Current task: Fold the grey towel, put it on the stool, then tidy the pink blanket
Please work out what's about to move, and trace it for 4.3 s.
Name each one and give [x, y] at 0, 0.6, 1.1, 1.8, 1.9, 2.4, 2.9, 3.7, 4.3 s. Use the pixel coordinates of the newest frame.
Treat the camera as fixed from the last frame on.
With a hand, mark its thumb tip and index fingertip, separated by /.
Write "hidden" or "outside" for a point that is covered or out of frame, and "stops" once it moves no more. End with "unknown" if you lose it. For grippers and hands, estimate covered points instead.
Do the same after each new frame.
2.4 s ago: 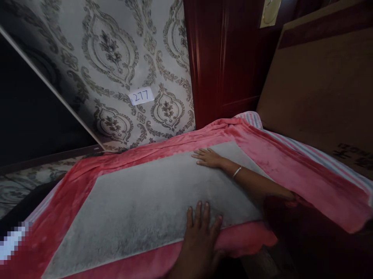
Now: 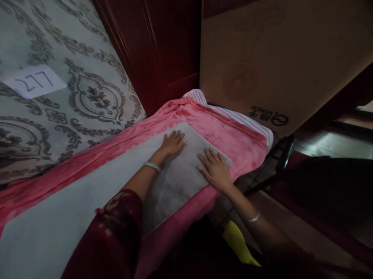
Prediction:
left hand: [184, 140]/[183, 134] [181, 153]/[179, 143] [178, 151]/[177, 143] [190, 145]/[192, 135] [187, 139]/[187, 131] [181, 132]/[179, 126] [189, 135]/[189, 128] [181, 135]/[181, 129] [168, 146]/[169, 138]
right hand: [198, 166]/[197, 156] [211, 147]/[210, 144] [216, 144]/[212, 144] [202, 157]/[199, 147] [200, 158]/[197, 148] [200, 159]/[197, 149] [200, 159]/[197, 149] [201, 159]/[198, 149] [181, 183]/[173, 171]

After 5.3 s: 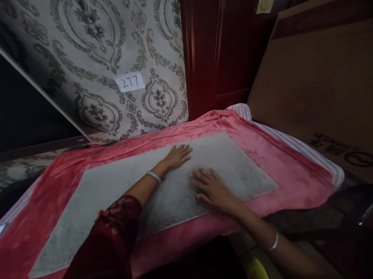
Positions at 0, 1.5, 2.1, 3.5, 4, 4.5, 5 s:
grey towel: [160, 188] [160, 188] [160, 188] [160, 188] [160, 188] [177, 181] [189, 176]
left hand: [190, 158]/[193, 150] [166, 167]/[170, 157] [164, 159]/[167, 150] [134, 161]/[135, 155] [76, 208]/[77, 205] unknown
right hand: [197, 196]/[189, 183] [163, 219]/[152, 205] [164, 220]/[153, 206] [136, 241]/[124, 227] [138, 238]/[128, 224] [134, 216]/[130, 203] [179, 159]/[170, 159]

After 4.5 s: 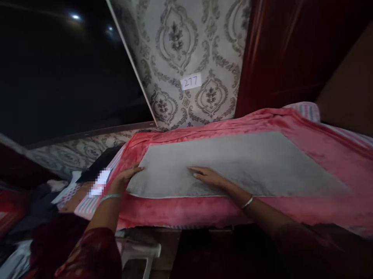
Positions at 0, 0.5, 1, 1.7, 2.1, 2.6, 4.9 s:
grey towel: [227, 161] [236, 161] [241, 162] stops
right hand: [192, 176]/[185, 170] [228, 144]/[218, 144] [220, 152]/[218, 154] [227, 153]/[226, 154] [229, 152]/[228, 154] [226, 143]/[226, 146] [197, 184]/[190, 170]

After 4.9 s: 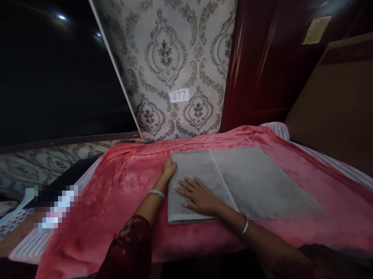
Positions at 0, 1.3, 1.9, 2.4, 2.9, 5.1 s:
grey towel: [227, 182] [227, 182] [227, 182] [227, 182] [227, 182] [204, 179]
right hand: [183, 207]/[176, 190] [196, 210]/[189, 190] [196, 209]/[189, 191] [200, 221]/[192, 200] [283, 183]/[276, 174] [190, 185]/[185, 180]

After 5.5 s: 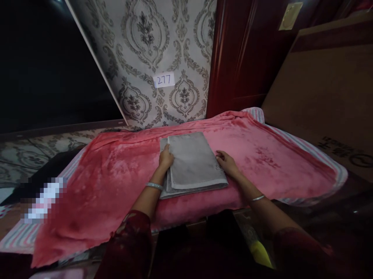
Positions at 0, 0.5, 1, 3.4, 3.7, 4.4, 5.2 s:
grey towel: [191, 161] [191, 162] [190, 162] [174, 168] [187, 172] stops
left hand: [170, 155]/[168, 145] [172, 163]/[167, 151] [161, 175]/[154, 167] [130, 159]/[130, 153] unknown
right hand: [217, 156]/[215, 151] [213, 161]/[213, 154] [212, 163]/[212, 154] [204, 139]/[201, 140] [216, 158]/[216, 160] [199, 163]/[195, 153] [200, 161]/[198, 152]

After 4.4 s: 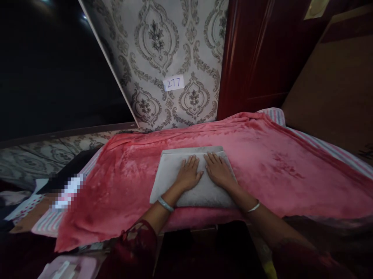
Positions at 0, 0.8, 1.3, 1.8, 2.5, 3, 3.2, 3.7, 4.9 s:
left hand: [203, 172]/[201, 159] [175, 158]/[174, 152] [166, 154]/[165, 152] [165, 154]/[164, 156] [200, 161]/[199, 152] [173, 153]/[170, 150] [171, 152]/[169, 150] [195, 178]/[191, 166] [173, 167]/[172, 159]
right hand: [207, 166]/[204, 156] [208, 164]/[206, 155] [224, 153]/[223, 153] [223, 152]/[222, 153] [204, 153]/[204, 147] [204, 154]/[204, 148] [205, 153]/[205, 148] [201, 165]/[201, 154] [213, 156]/[211, 148]

